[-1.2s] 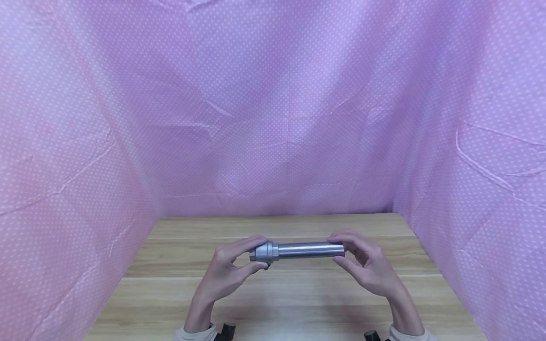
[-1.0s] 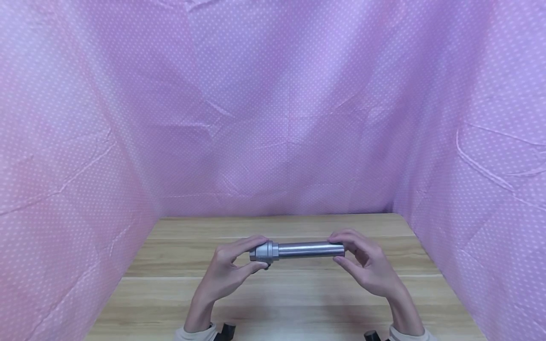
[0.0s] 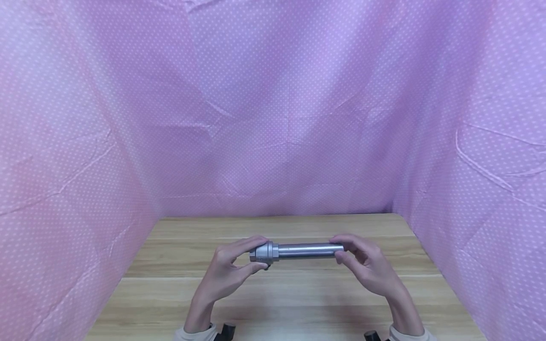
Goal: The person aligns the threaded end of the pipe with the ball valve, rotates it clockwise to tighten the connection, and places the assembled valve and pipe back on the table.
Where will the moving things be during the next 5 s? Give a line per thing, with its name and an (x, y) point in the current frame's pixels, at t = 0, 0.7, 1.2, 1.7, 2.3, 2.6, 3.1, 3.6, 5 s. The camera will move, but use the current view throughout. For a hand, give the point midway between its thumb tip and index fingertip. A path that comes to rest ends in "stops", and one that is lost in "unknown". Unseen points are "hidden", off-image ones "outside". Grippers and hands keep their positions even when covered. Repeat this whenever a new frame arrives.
left hand: (264, 258) (264, 258) (265, 258) (265, 259) (265, 258) (265, 258) (264, 255) (266, 253) (275, 252)
right hand: (334, 253) (332, 255) (333, 254) (332, 253) (332, 252) (330, 252) (327, 251) (327, 249) (319, 254)

